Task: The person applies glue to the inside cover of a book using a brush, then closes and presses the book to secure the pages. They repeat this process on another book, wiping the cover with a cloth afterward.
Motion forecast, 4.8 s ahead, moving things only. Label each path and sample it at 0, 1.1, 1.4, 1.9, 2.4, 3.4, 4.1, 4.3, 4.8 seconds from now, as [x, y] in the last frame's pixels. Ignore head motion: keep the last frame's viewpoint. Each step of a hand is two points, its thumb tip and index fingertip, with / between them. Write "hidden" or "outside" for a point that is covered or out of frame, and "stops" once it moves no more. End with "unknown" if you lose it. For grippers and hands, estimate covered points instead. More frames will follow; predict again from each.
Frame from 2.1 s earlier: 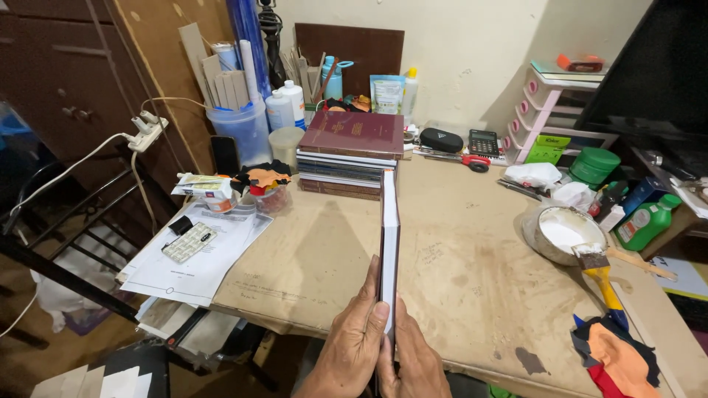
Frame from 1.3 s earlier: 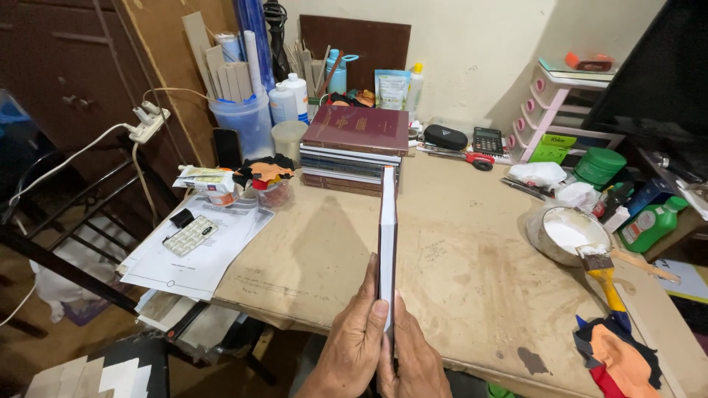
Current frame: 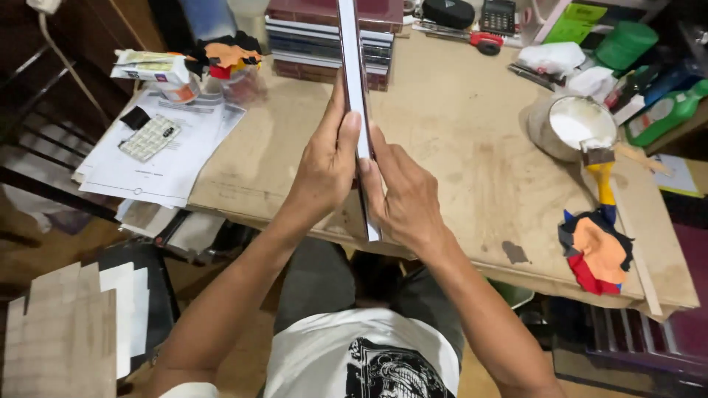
maroon hardcover book: [358, 116] [350, 135] [395, 159] [405, 284] [429, 281] [368, 186] [386, 181] [386, 181] [379, 165]
orange, black, red and blue rag: [596, 251] [596, 251] [596, 251] [596, 251] [596, 251] [596, 251] [592, 232] [524, 225] [381, 176]
left hand: [353, 119]/[344, 74] [355, 148]/[340, 120] [365, 185]/[366, 143] [347, 274]/[368, 241] [340, 222]/[356, 212] [350, 136]/[301, 111] [340, 111]/[321, 54] [350, 108]/[314, 54] [348, 118]/[324, 54]
right hand: [369, 165]/[367, 127] [351, 205]/[344, 165] [462, 185]/[480, 143] [507, 257]/[495, 232] [562, 264]/[550, 247] [417, 261]/[411, 209] [578, 243]/[582, 232] [533, 233]/[536, 211] [391, 202]/[376, 178]

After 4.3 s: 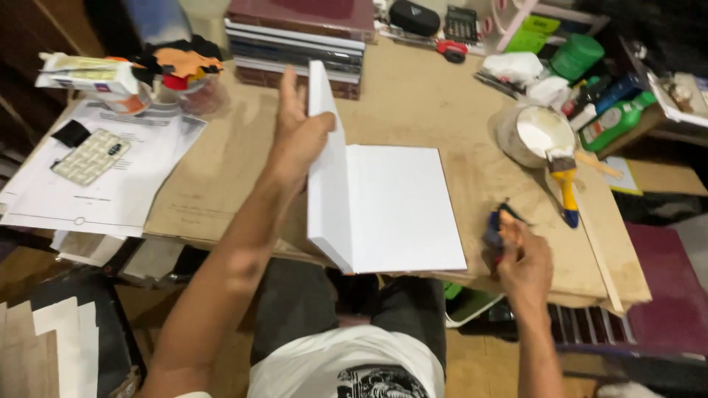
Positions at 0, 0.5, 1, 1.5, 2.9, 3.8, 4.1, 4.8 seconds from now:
maroon hardcover book: [371, 199] [367, 188] [369, 188] [381, 193] [378, 186] [374, 192] [385, 194] [379, 187]
orange, black, red and blue rag: [503, 234] [361, 191] [360, 185] [474, 232] [410, 178] [367, 141] [374, 228] [446, 165]
left hand: [331, 125]/[288, 65] [329, 136]/[300, 67] [328, 128]/[305, 66] [346, 116]/[344, 51] [359, 70]/[370, 52] [351, 74]/[354, 65] [357, 80]/[355, 87] [358, 74]/[372, 53]
right hand: [511, 241]/[513, 220] [371, 216]/[355, 191] [371, 216]/[355, 187] [475, 241]/[467, 237] [421, 192]/[410, 186] [371, 157]/[365, 153] [365, 247]/[362, 239] [453, 174]/[448, 173]

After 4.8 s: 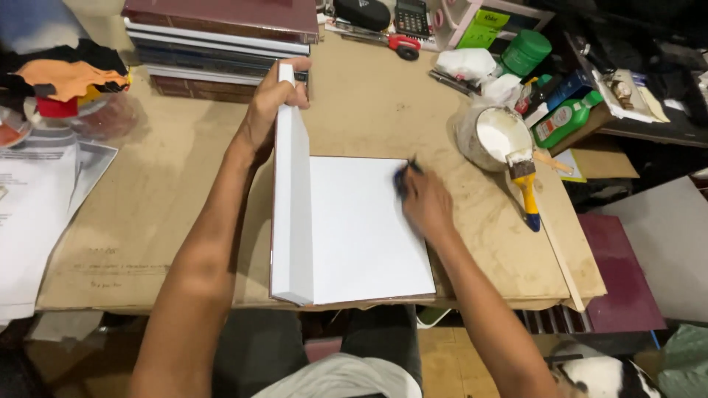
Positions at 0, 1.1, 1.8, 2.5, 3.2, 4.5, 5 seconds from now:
maroon hardcover book: [337, 219] [343, 216] [237, 195] [315, 228] stops
orange, black, red and blue rag: [407, 180] [463, 280] [308, 304] [429, 263] [377, 241] [398, 289] [445, 243]
left hand: [299, 97]/[313, 68] [296, 90]/[296, 99] [195, 113]/[207, 105] [288, 237]/[290, 197] [346, 320]/[332, 242] [332, 333]/[308, 262] [151, 154]/[118, 118]
right hand: [415, 190]/[410, 188] [474, 290]/[464, 274] [327, 271]/[322, 284] [432, 271]/[428, 261] [387, 245]/[381, 244] [404, 293]/[398, 292] [450, 236]/[446, 236]

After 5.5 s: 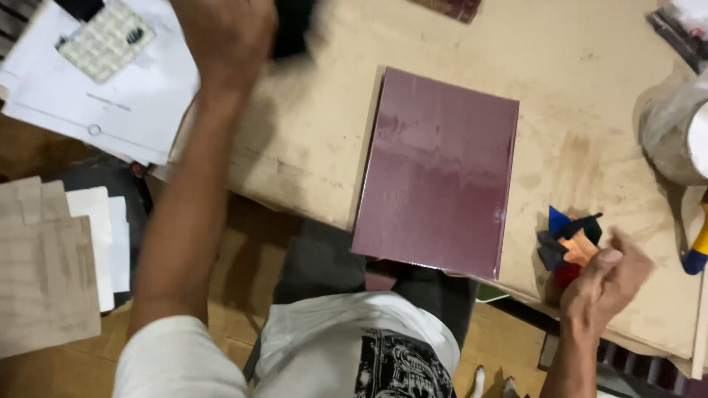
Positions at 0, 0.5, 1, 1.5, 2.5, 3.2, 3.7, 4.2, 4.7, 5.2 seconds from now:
maroon hardcover book: [437, 171] [437, 171] [434, 167] [433, 176] [429, 179] [433, 179] [433, 186] [455, 177] [426, 192] [422, 184]
black, orange, red and yellow rag: [339, 79] [472, 270] [403, 239] [357, 205] [378, 160] [444, 225] [451, 301] [513, 340] [560, 274] [450, 188]
right hand: [613, 256]/[606, 233] [488, 270]/[505, 234] [430, 235]/[436, 201] [362, 188]/[382, 201] [387, 164]/[394, 170] [452, 217]/[460, 234] [456, 291]/[445, 274] [521, 318]/[508, 322] [569, 254]/[562, 240] [463, 186]/[466, 197]

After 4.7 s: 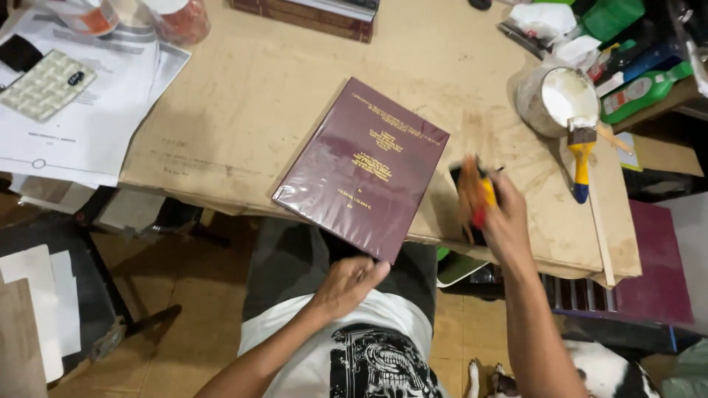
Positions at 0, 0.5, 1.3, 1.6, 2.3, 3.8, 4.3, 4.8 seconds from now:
maroon hardcover book: [363, 168] [361, 168] [364, 167] [362, 178] [357, 169] [362, 166] [216, 177] hidden
orange, black, red and blue rag: [487, 206] [487, 206] [487, 206] [487, 206] [487, 206] [483, 190] [486, 192] [490, 204]
black, orange, red and yellow rag: [473, 199] [383, 176] [322, 226] [349, 94] [410, 221] outside stops
left hand: [388, 269]/[364, 288] [391, 261]/[373, 276] [392, 263]/[386, 266] [393, 260]/[379, 262] [392, 291]/[377, 264] [396, 246]/[404, 253] [140, 188]/[113, 204] unknown
right hand: [481, 189]/[474, 181] [393, 160]/[397, 170] [319, 201]/[328, 201] [338, 68]/[348, 81] [407, 211]/[408, 231] [486, 193]/[492, 187] [489, 194]/[496, 187] [495, 214]/[496, 205]

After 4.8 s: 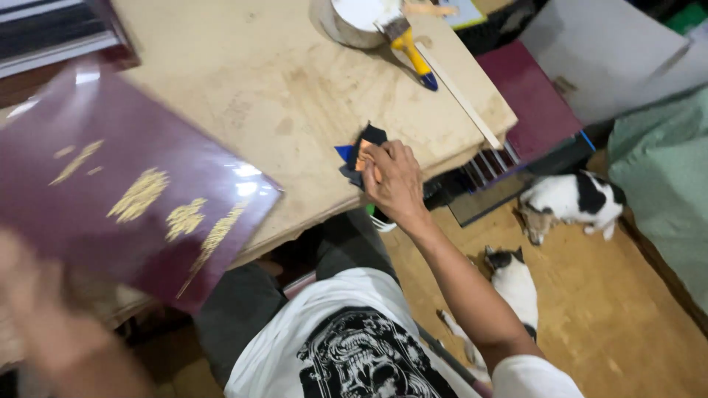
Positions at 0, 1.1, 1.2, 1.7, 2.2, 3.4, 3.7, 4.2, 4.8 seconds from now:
maroon hardcover book: hidden [203, 176] [203, 176] [203, 176] [203, 176] [203, 176] [203, 176] [215, 191] [200, 213]
orange, black, red and blue rag: [361, 157] [275, 179] [257, 163] [172, 80] [245, 158] [361, 139] [364, 142] [366, 172] [366, 172]
right hand: [369, 164]/[366, 155] [292, 180]/[289, 183] [278, 162]/[276, 168] [192, 95]/[198, 94] [267, 158]/[258, 159] [368, 136]/[371, 124] [367, 148]/[376, 120] [310, 209]/[304, 171] [290, 210]/[283, 188]

